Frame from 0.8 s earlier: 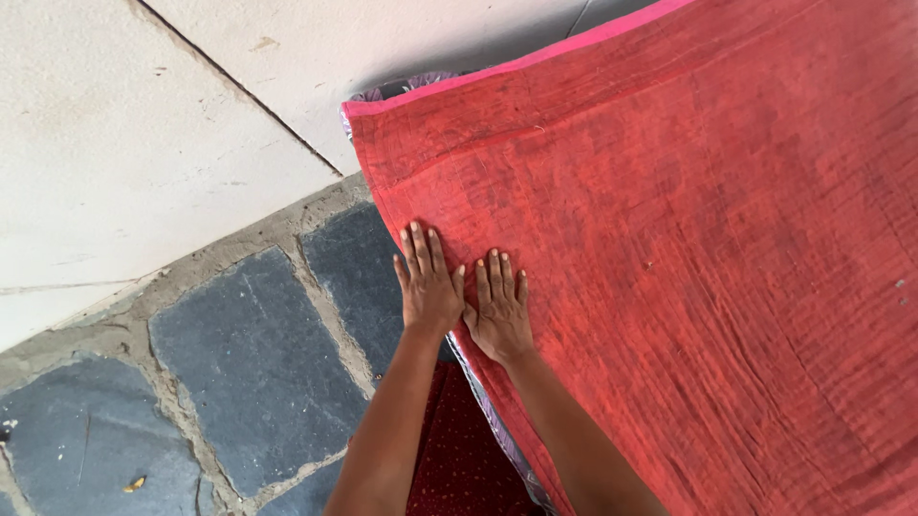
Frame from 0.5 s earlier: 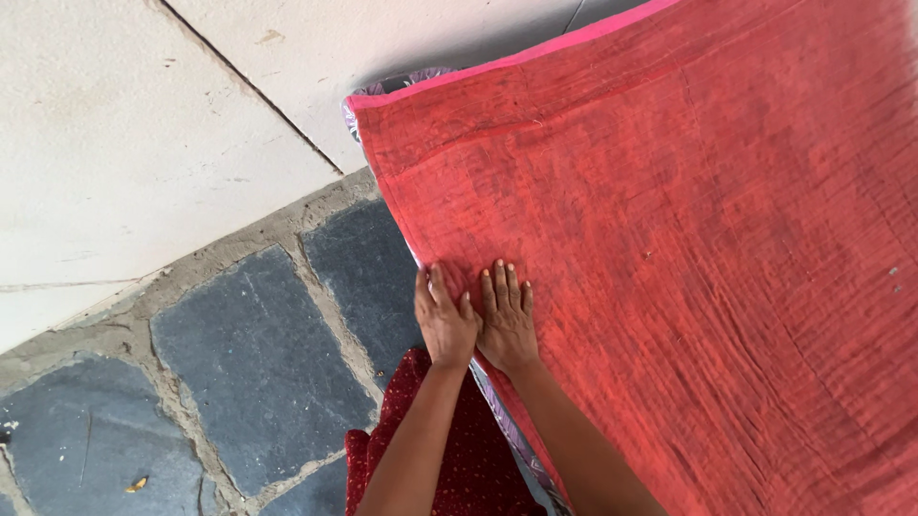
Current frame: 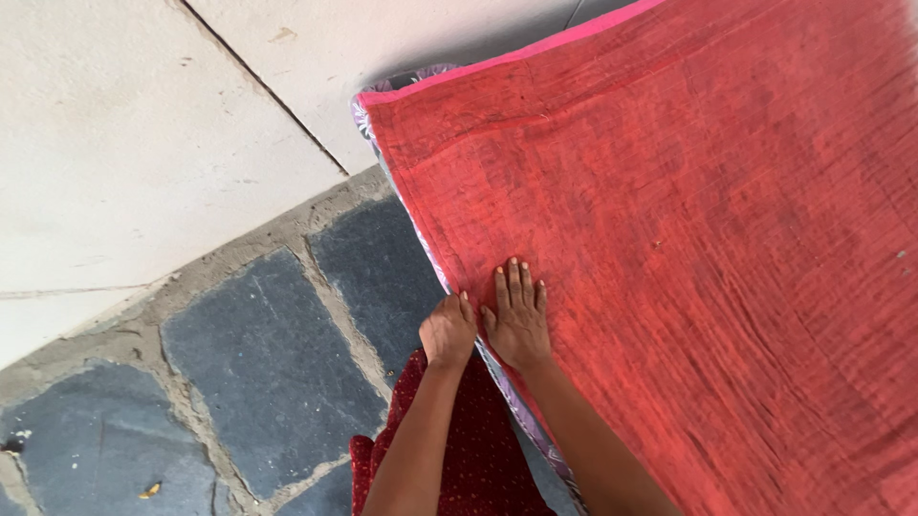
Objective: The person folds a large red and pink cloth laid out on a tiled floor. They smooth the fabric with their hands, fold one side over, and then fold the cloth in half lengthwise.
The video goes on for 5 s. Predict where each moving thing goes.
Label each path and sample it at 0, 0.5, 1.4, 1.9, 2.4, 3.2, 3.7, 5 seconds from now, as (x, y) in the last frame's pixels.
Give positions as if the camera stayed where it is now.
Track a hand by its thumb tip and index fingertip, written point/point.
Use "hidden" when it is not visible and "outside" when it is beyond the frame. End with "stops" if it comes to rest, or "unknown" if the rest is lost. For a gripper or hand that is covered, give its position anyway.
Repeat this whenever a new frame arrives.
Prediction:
large red cloth with pink border: (696, 236) (693, 259) (739, 302) (761, 302) (770, 292) (721, 276) (725, 277) (729, 274)
left hand: (465, 296)/(459, 311) (458, 292)/(444, 293) (500, 333)/(505, 293) (509, 338)/(502, 300) (560, 346)/(555, 305) (682, 407)/(675, 368) (673, 409)/(665, 369) (666, 416)/(655, 370)
right hand: (484, 309)/(503, 269) (475, 347)/(501, 302) (483, 384)/(501, 319) (508, 427)/(516, 358) (568, 430)/(570, 385) (694, 436)/(717, 420) (693, 435)/(713, 417) (684, 433)/(706, 419)

